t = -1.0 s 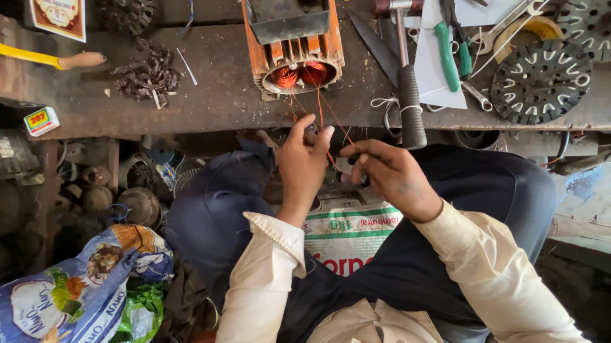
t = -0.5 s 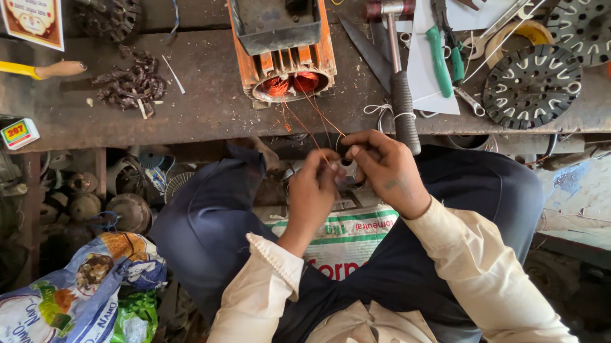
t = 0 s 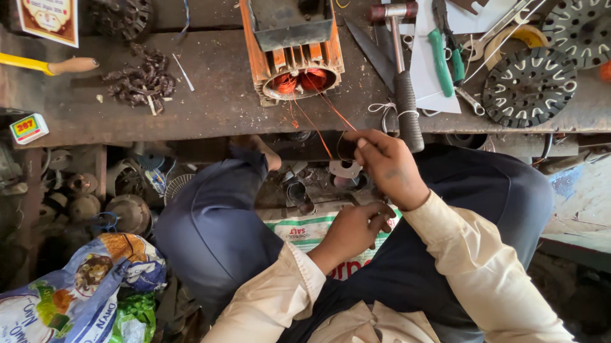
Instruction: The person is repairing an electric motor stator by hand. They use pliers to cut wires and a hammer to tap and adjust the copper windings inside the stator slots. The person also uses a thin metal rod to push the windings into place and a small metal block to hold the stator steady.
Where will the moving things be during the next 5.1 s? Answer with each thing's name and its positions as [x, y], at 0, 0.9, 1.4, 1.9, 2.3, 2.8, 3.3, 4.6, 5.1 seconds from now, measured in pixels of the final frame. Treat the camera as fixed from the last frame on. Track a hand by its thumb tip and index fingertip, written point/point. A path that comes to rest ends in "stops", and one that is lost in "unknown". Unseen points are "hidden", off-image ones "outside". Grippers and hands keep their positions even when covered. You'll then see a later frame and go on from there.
orange motor stator with copper windings: [291, 51] [291, 51] [291, 51] [291, 51] [284, 2] outside outside outside outside
loose length of copper wire: [351, 129] [328, 160] [345, 151] [335, 132] [327, 84] [326, 66] [354, 73] [316, 29] [300, 49]
left hand: [382, 215]/[390, 214] [301, 127]/[285, 114] [314, 165]/[314, 114] [293, 48]/[332, 18] outside outside outside outside outside
right hand: [361, 143]/[347, 140] [340, 173]/[331, 167] [349, 154]/[340, 145] [331, 117]/[323, 103] [342, 87]/[326, 71] [335, 79]/[326, 76] [321, 52]/[311, 48] outside outside

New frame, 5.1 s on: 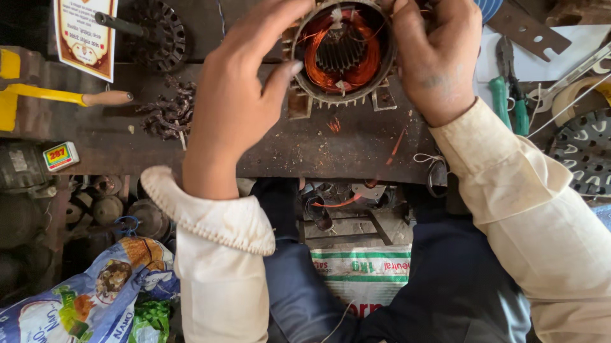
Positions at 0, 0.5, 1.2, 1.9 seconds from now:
left hand: [298, 61]/[293, 3] [351, 136]/[329, 96] [251, 97]/[231, 63] [269, 65]/[248, 39]
right hand: [405, 0]/[397, 19] [402, 4]/[396, 25] [405, 4]/[395, 8] [394, 3]/[386, 13]

